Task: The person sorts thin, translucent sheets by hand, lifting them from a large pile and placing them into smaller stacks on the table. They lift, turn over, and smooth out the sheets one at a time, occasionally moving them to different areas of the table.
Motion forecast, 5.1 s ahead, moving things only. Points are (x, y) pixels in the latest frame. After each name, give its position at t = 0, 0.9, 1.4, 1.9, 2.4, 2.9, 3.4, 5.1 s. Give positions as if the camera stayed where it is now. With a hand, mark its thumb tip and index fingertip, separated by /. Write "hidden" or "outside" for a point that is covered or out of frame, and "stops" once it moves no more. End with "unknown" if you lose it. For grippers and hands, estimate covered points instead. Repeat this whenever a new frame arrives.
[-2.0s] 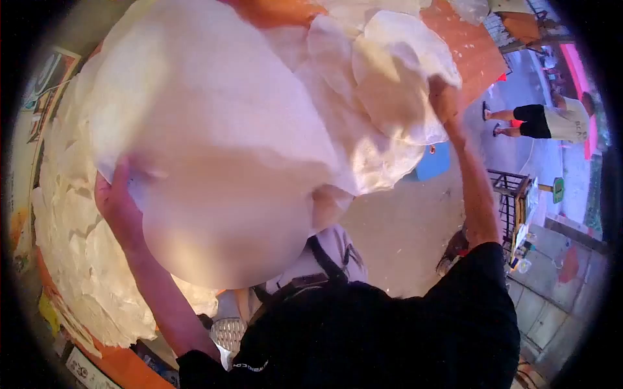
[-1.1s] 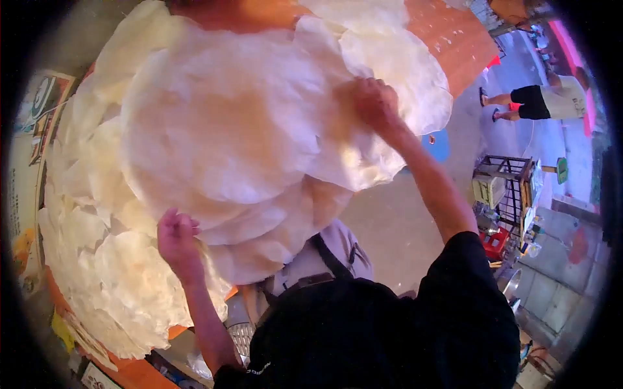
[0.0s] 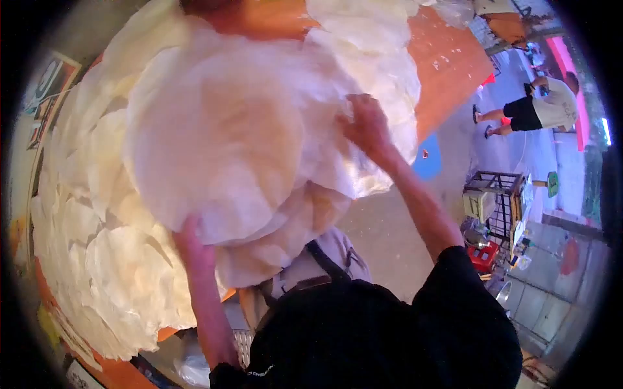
thin translucent round sheet: (307, 107) (252, 132) (244, 139) (244, 139) hidden hidden hidden hidden
thin translucent round sheet: hidden (378, 125) (376, 134) (288, 68) (255, 112) (254, 115) (254, 115) hidden
thin translucent round sheet: hidden (366, 32) (366, 32) (366, 32) (357, 16) outside (193, 37) hidden
left hand: (188, 214)/(180, 200) (163, 222)/(147, 214) (258, 215)/(252, 191) (247, 208)/(238, 187) (200, 182)/(210, 173) (204, 192)/(209, 186) (213, 205)/(217, 197) unknown
right hand: (341, 116)/(348, 102) (275, 184)/(273, 154) (427, 130)/(427, 128) outside (398, 51)/(389, 55) outside outside unknown

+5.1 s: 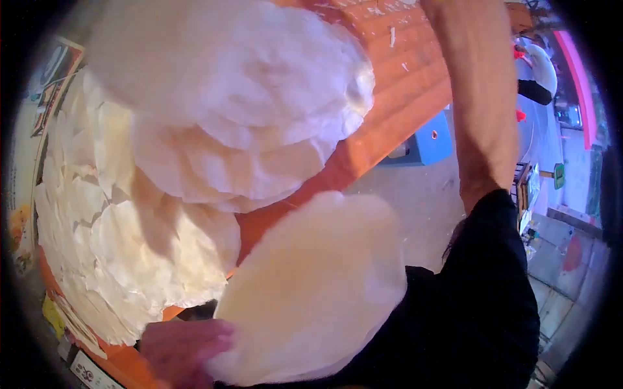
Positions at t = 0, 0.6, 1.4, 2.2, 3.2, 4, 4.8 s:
thin translucent round sheet: hidden (182, 25) (251, 126) (244, 101) (217, 140) (204, 73) (162, 132)

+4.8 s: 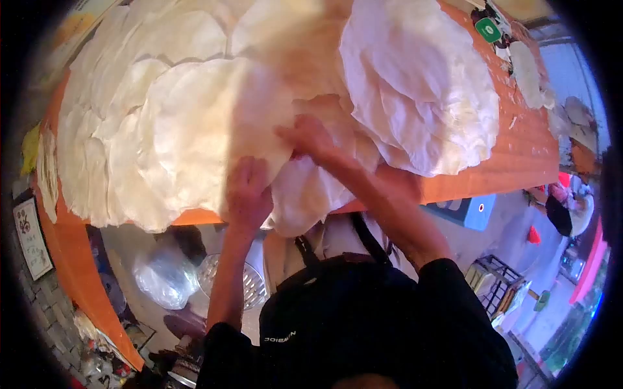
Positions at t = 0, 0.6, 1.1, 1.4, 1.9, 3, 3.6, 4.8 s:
thin translucent round sheet: (222, 126) (428, 43) (414, 47) (414, 47) (414, 47) hidden hidden hidden
thin translucent round sheet: (287, 44) (287, 44) (290, 40) (288, 45) outside (402, 65) (402, 65) hidden
thin translucent round sheet: hidden (274, 152) (270, 151) (269, 153) (172, 170) (304, 136) (318, 156) (392, 72)
thin translucent round sheet: hidden (181, 128) (181, 128) (181, 128) (181, 128) (181, 128) (181, 128) (258, 120)
left hand: (267, 183)/(261, 159) (231, 172)/(215, 155) (209, 183)/(199, 175) (205, 182)/(206, 177) (112, 184)/(108, 169) (241, 152)/(242, 150) (217, 201)/(236, 180) (228, 175)/(237, 162)
right hand: (277, 131)/(287, 137) (476, 94)/(479, 95) (304, 83)/(298, 95) (282, 65)/(276, 83) unknown

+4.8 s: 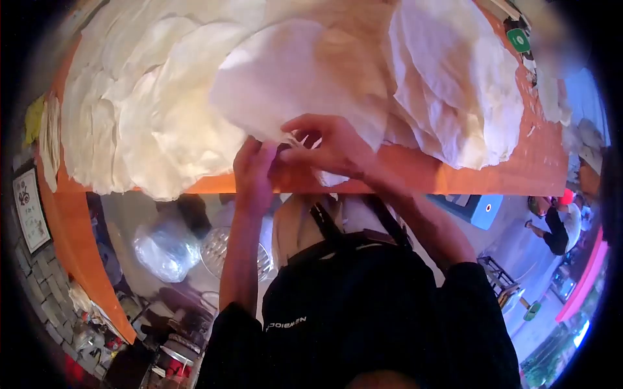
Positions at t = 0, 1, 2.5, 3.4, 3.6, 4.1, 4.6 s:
thin translucent round sheet: (297, 88) (303, 121) (448, 87) (448, 87) hidden hidden hidden
thin translucent round sheet: hidden hidden (279, 101) (324, 54) (440, 29) (530, 46) (496, 91)
thin translucent round sheet: hidden hidden hidden (258, 194) (263, 137) (248, 101) outside
left hand: (265, 140)/(274, 127) (229, 166)/(236, 158) (239, 142)/(240, 130) (192, 173)/(197, 168) (187, 169)/(188, 181) (148, 90)/(134, 87) unknown
right hand: (290, 155)/(289, 132) (341, 100)/(335, 92) (246, 140)/(255, 146) (390, 54)/(381, 61) (533, 13)/(534, 34) (512, 58)/(509, 58) (456, 88)/(469, 76)

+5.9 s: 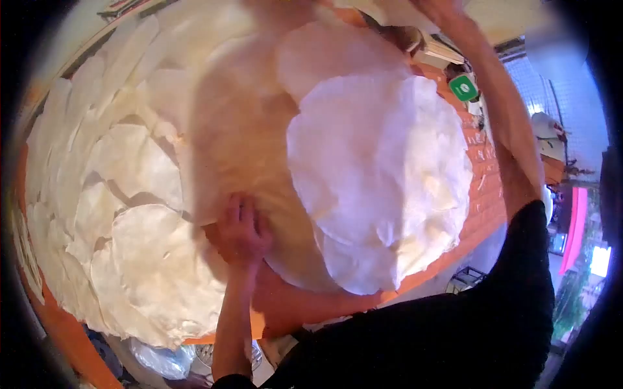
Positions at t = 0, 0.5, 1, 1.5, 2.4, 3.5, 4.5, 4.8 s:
thin translucent round sheet: (341, 53) (387, 192) (395, 240) (409, 237) (433, 202) (429, 196) stops
thin translucent round sheet: hidden hidden hidden hidden (335, 225) (342, 211) stops
thin translucent round sheet: hidden hidden hidden hidden hidden (369, 82) (409, 44) (505, 103)
left hand: (259, 213)/(249, 196) (278, 245)/(282, 234) (334, 261)/(337, 255) (358, 271)/(358, 255) (311, 252)/(311, 249) (348, 259)/(353, 242) outside outside
right hand: outside (422, 260)/(414, 252) (364, 291)/(372, 263) (370, 292)/(386, 262) (454, 231)/(449, 229) (397, 206)/(422, 179) (398, 207)/(421, 180) (413, 206)/(428, 185)

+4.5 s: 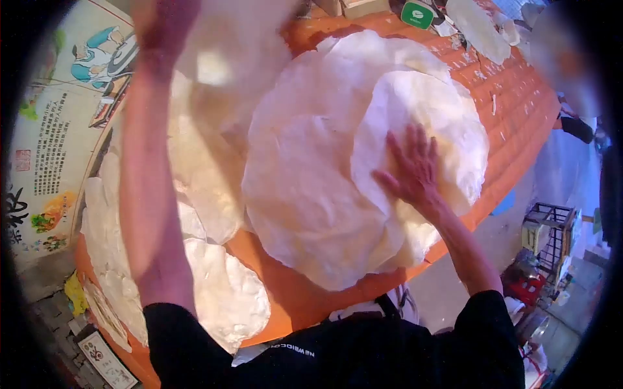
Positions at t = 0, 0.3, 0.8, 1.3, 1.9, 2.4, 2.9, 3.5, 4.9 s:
thin translucent round sheet: (234, 49) (266, 32) (344, 180) (340, 170) (498, 109) (411, 167) (411, 167) (411, 167) hidden
thin translucent round sheet: hidden hidden hidden hidden (320, 199) (313, 208) (311, 209) (318, 198) (360, 127)
thin translucent round sheet: hidden hidden hidden hidden hidden hidden hidden (304, 267) (237, 293)
left hand: outside (113, 37)/(124, 28) (298, 242)/(302, 226) (304, 220)/(302, 209) (262, 245)/(265, 233) (284, 259)/(286, 238) (287, 260)/(288, 242) (286, 250)/(285, 239) (170, 296)/(155, 274)
right hand: (377, 173)/(393, 135) (391, 166)/(402, 136) (342, 262)/(344, 234) (335, 226)/(329, 218) (570, 79)/(566, 61) (310, 284)/(304, 253) (313, 277)/(314, 264) (324, 246)/(318, 235) (451, 149)/(456, 138)

